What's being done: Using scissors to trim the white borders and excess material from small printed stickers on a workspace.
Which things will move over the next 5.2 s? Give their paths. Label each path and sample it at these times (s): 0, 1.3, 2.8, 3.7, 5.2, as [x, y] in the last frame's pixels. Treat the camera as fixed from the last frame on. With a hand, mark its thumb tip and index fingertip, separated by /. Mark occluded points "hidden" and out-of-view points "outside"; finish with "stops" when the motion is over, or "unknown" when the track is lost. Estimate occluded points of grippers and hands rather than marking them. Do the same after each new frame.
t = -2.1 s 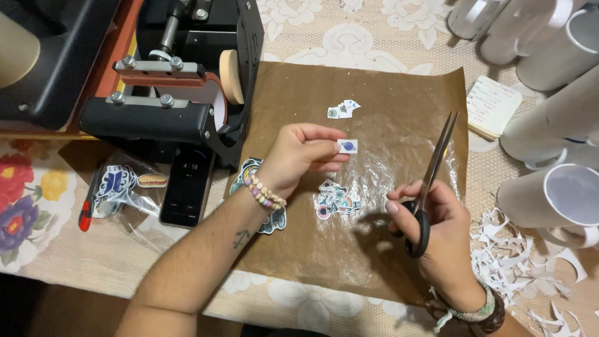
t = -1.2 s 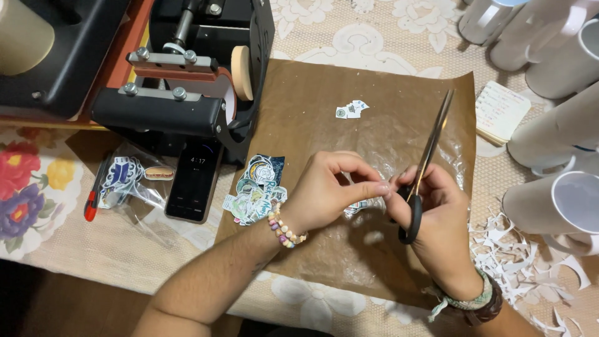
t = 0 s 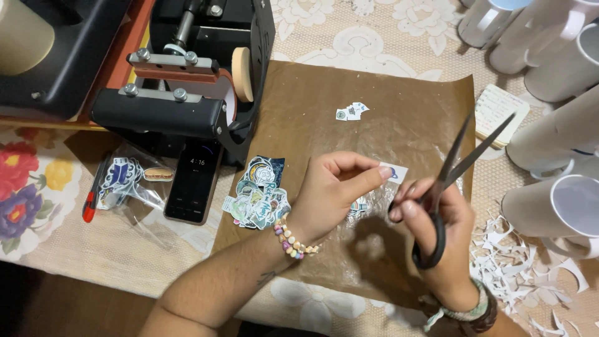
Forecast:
black-handled scissors: [442, 184] [410, 206] [406, 218] [411, 220] [423, 213]
small blue planet sticker: [394, 173] [405, 184] [404, 197] [409, 201] [419, 195]
left hand: [387, 173]/[387, 171] [403, 185]/[409, 182] [401, 195]/[396, 202] [404, 200]/[400, 203] [420, 197]/[410, 212]
right hand: [404, 202]/[410, 201] [375, 226]/[390, 231] [379, 242]/[396, 246] [383, 243]/[401, 252] [396, 234]/[410, 242]

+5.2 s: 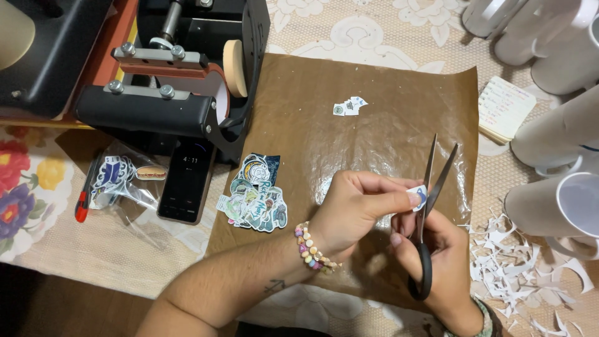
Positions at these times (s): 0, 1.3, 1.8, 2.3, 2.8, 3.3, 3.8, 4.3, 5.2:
black-handled scissors: [423, 213] [420, 229] [419, 228] [424, 235] [426, 239] [559, 270] [463, 209] [460, 205] [426, 212]
small blue planet sticker: [418, 197] [411, 210] [410, 211] [414, 214] [413, 212] [416, 194] [421, 204] [424, 197] [426, 191]
left hand: [420, 198]/[408, 214] [410, 213]/[407, 206] [409, 213]/[408, 206] [411, 217]/[409, 214] [411, 210]/[412, 209] [415, 192]/[413, 191] [423, 207]/[431, 182] [421, 200]/[419, 198] [423, 192]/[423, 200]
right hand: [394, 235]/[409, 244] [393, 252]/[410, 256] [395, 251]/[409, 256] [400, 259]/[417, 266] [405, 263]/[418, 271] [524, 275]/[519, 262] [414, 223]/[433, 224] [412, 219]/[431, 209] [392, 229]/[406, 239]

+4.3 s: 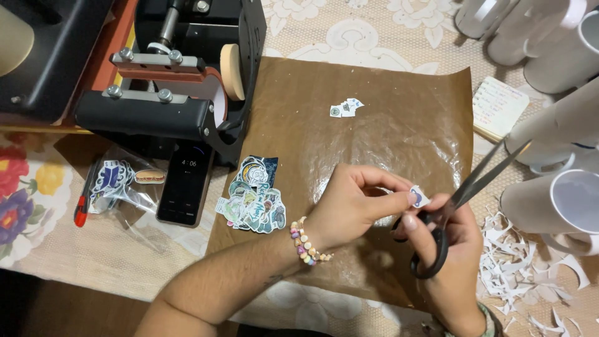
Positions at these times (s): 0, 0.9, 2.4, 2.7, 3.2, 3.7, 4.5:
black-handled scissors: [453, 204] [421, 211] [416, 222] [416, 220] [418, 224] [419, 237] [418, 238]
small blue planet sticker: [417, 197] [419, 191] [413, 199] [413, 199] [413, 205] [410, 214] [407, 214]
left hand: [415, 200]/[413, 198] [416, 192]/[417, 200] [412, 201]/[410, 199] [411, 201]/[409, 197] [411, 207]/[409, 204] [407, 217]/[406, 212] [406, 215]/[407, 212]
right hand: [406, 218]/[425, 209] [387, 229]/[401, 238] [386, 242]/[404, 251] [387, 240]/[406, 250] [389, 243]/[408, 251] [394, 260]/[410, 266] [394, 261]/[408, 266]

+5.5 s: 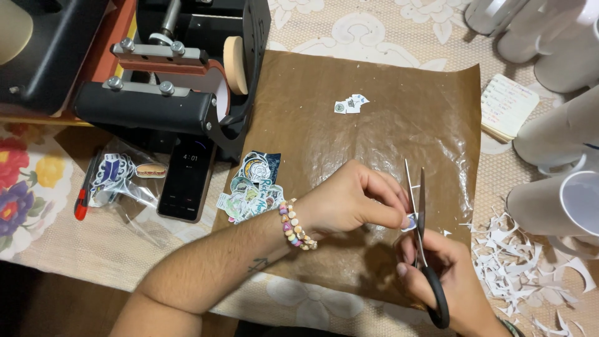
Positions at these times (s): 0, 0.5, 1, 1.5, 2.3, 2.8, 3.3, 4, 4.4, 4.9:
black-handled scissors: [419, 240] [420, 238] [423, 241] [425, 245] [578, 276] [568, 240] [500, 241] [435, 242] [449, 179] [452, 175]
small blue planet sticker: [410, 222] [412, 220] [412, 221] [412, 217] [344, 188] hidden hidden hidden hidden hidden
small sticker with round green logo: [340, 108] [340, 108] [340, 108] [340, 108] [340, 108] [340, 108] [340, 108] [345, 97] [392, 168] [406, 183]
left hand: [404, 224]/[405, 220] [407, 223]/[408, 218] [408, 223]/[408, 221] [410, 212]/[409, 214] [359, 200]/[356, 203] [337, 190]/[334, 192] [335, 132]/[335, 136] [345, 104]/[342, 101] [383, 168]/[382, 159] [408, 185]/[407, 184]
right hand: [397, 264]/[412, 268] [396, 260]/[409, 266] [399, 263]/[413, 273] [403, 268]/[417, 277] [591, 295]/[556, 252] outside/[589, 237] unknown

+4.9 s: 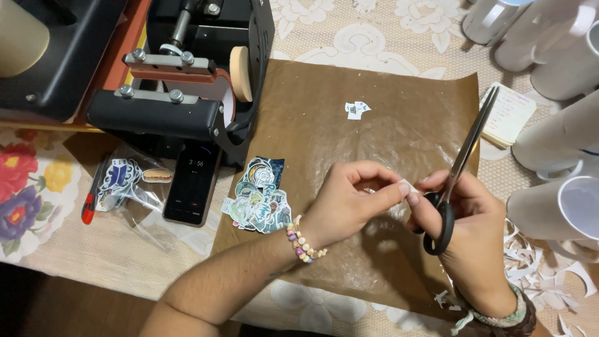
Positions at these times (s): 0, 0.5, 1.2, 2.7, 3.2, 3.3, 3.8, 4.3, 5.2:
black-handled scissors: [452, 181] [437, 221] [436, 222] [433, 217] [435, 215] [435, 215] [432, 215] [430, 216] [426, 218]
small sticker with round green logo: [407, 188] [438, 188] [441, 198] [430, 181] [433, 193] [433, 193] [432, 192] [429, 192] [420, 193]
left hand: [409, 190]/[408, 189] [435, 190]/[434, 196] [439, 200]/[436, 207] [429, 186]/[426, 189] [434, 197]/[426, 210] [434, 196]/[424, 212] [433, 197]/[423, 209] [431, 198]/[425, 206] [420, 197]/[423, 193]
right hand: [407, 193]/[422, 190] [398, 239]/[414, 247] [399, 235]/[415, 244] [396, 231]/[412, 237] [400, 227]/[414, 239] [400, 227]/[414, 238] [397, 227]/[412, 237] [397, 227]/[412, 238] [396, 236]/[409, 247]

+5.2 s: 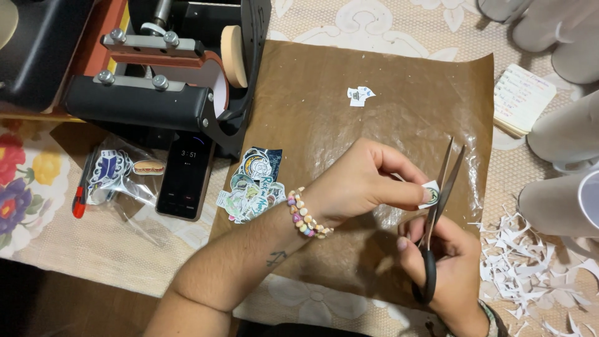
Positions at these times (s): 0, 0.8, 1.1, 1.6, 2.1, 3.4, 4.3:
black-handled scissors: [433, 217] [443, 210] [441, 211] [439, 212] [431, 217] [442, 207] [438, 211]
small sticker with round green logo: [429, 195] [441, 194] [441, 194] [437, 193] [426, 194] [443, 189] [435, 191]
left hand: [428, 196]/[431, 192] [443, 196]/[434, 212] [443, 197]/[437, 211] [440, 197]/[440, 197] [425, 196]/[423, 195] [443, 193]/[443, 197] [432, 196]/[433, 188]
right hand: [400, 236]/[414, 248] [408, 225]/[424, 235] [409, 227]/[424, 236] [407, 229]/[418, 237] [401, 239]/[415, 248] [408, 223]/[420, 231] [406, 230]/[419, 237]

